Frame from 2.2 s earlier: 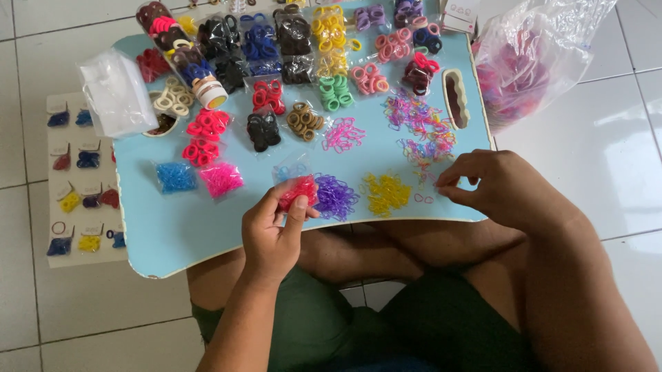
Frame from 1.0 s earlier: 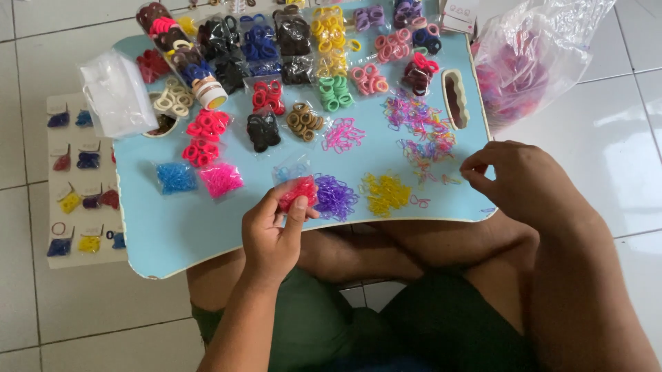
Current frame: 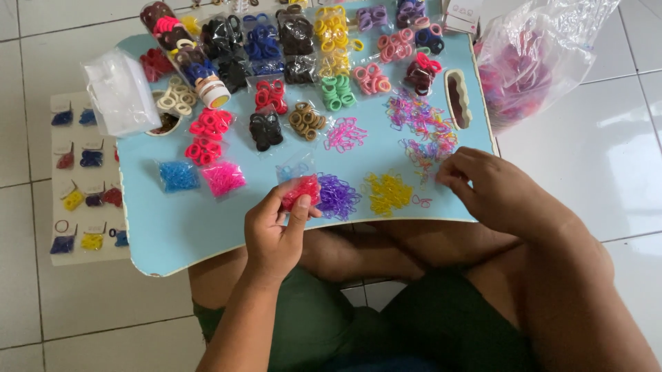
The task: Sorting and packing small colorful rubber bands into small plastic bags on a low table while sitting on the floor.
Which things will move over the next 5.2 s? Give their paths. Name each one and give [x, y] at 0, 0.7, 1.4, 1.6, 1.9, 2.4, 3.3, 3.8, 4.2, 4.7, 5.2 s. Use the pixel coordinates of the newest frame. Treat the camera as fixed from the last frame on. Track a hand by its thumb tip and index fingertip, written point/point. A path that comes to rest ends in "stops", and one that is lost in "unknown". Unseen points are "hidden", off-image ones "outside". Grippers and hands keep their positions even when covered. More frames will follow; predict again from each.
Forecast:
small clear bag of red rubber bands: [302, 190] [302, 191] [301, 191] [302, 191] [302, 191] [302, 191] [372, 240] [372, 235] [379, 241] stops
left hand: [305, 199]/[307, 181] [305, 199]/[308, 181] [306, 200]/[308, 180] [307, 201]/[307, 180] [308, 200]/[309, 181] [308, 199]/[309, 180] [378, 249]/[376, 225] [377, 241]/[374, 221] [377, 240]/[380, 225] [382, 245]/[379, 223] [382, 242]/[387, 224]
right hand: [449, 178]/[444, 184] [428, 209]/[427, 201] [420, 196]/[422, 196] [433, 193]/[429, 191] [422, 207]/[423, 196] [413, 199]/[422, 204] [401, 232]/[401, 220] [409, 247]/[408, 235] [415, 237]/[411, 228] [411, 244]/[407, 233] [403, 257]/[389, 243]

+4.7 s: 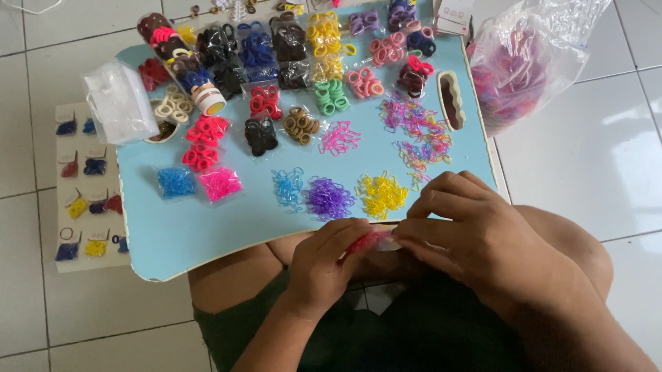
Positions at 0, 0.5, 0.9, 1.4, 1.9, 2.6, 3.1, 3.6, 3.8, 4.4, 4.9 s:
small clear bag of red rubber bands: [370, 242] [375, 243] [372, 243] [255, 207] [255, 205] [259, 204] stops
pile of mixed-color rubber bands: [418, 134] [418, 134] [418, 134] [397, 111] [401, 125] [395, 117] [395, 117] [399, 129] [399, 128] [399, 120] [386, 113]
left hand: [373, 247]/[370, 226] [374, 244]/[378, 226] [373, 245]/[377, 227] [268, 207]/[257, 199] [268, 207]/[256, 194] stops
right hand: [397, 246]/[394, 235] [392, 258]/[379, 245] [385, 259]/[374, 251] [391, 139]/[400, 118] [415, 130]/[414, 127] [395, 133]/[394, 125] [405, 135]/[407, 131] [417, 130]/[414, 128] [411, 134]/[411, 128] [415, 135]/[415, 136] [379, 151]/[380, 148]

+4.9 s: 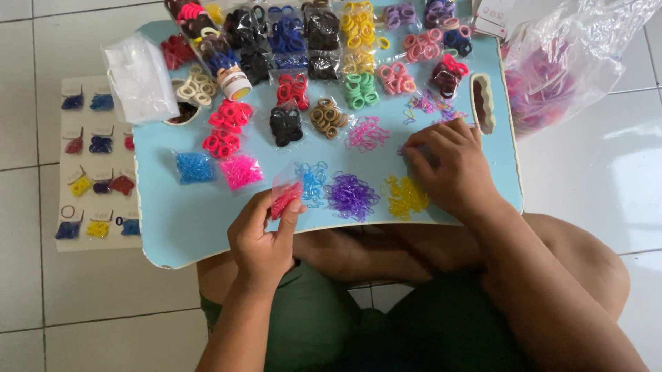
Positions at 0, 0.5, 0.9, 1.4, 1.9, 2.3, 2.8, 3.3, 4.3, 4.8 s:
pile of mixed-color rubber bands: [434, 110] [434, 110] [434, 110] [434, 110] [434, 110] [434, 110] [434, 110] [443, 131] [444, 128] [464, 121]
right hand: [408, 150]/[408, 147] [408, 149]/[405, 144] [416, 145]/[414, 143] [436, 139]/[434, 131] [411, 151]/[409, 144] [429, 150]/[437, 147] [434, 149]/[428, 142] [477, 146]/[451, 139] [467, 138]/[452, 126] [397, 157]/[396, 151]

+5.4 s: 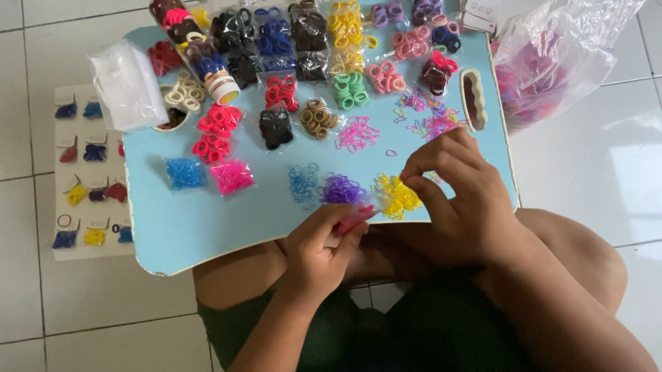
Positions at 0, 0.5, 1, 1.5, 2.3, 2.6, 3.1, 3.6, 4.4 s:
small clear bag of red rubber bands: [354, 219] [368, 215] [373, 225] [377, 218] [348, 215] [302, 200] [299, 197] stops
pile of mixed-color rubber bands: [434, 119] [434, 119] [434, 119] [434, 119] [434, 119] [434, 119] [440, 131] stops
left hand: [368, 222]/[362, 208] [376, 227]/[367, 209] [388, 239]/[390, 218] [389, 227]/[389, 210] [350, 223]/[351, 202] [313, 207]/[305, 188] stops
right hand: [402, 175]/[403, 178] [407, 195]/[394, 189] [395, 148]/[401, 159] [394, 201]/[394, 201] [449, 180]/[439, 170] [452, 163]/[464, 134] [465, 135]/[455, 134] [472, 131]/[467, 115] [450, 139]/[448, 136]

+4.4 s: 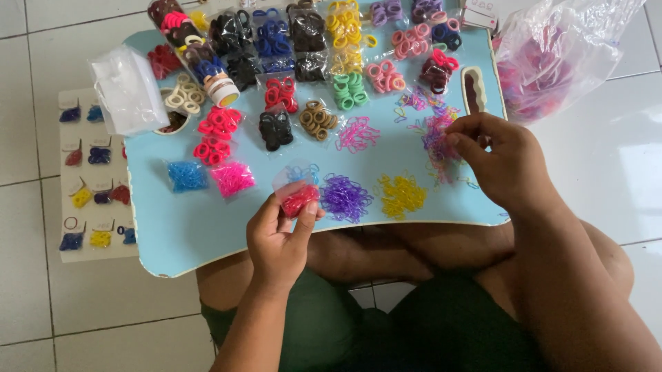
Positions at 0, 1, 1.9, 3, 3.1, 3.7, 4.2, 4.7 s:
pile of mixed-color rubber bands: [439, 133] [435, 115] [439, 134] [436, 132] [435, 132] [434, 115] [436, 129] [436, 129]
right hand: [453, 139]/[451, 135] [413, 159]/[408, 152] [455, 143]/[453, 134] [445, 150]/[444, 146] [445, 151]/[443, 147] [426, 144]/[422, 145] [449, 139]/[445, 133] [444, 155]/[437, 150]

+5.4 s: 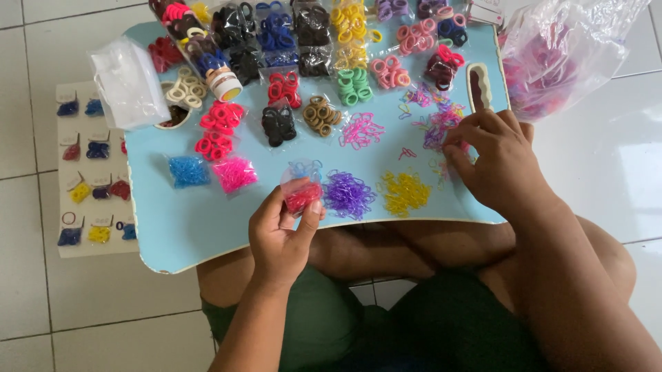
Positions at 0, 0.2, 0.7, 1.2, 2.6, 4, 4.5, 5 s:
pile of mixed-color rubber bands: [440, 125] [442, 125] [445, 126] [440, 120] [441, 110] [441, 110] [440, 122] [439, 119]
right hand: [449, 149]/[445, 144] [461, 141]/[458, 138] [470, 134]/[469, 136] [442, 150]/[439, 144] [398, 148]/[400, 147] [411, 148]/[406, 145] [449, 135]/[445, 130] [434, 149]/[436, 144]

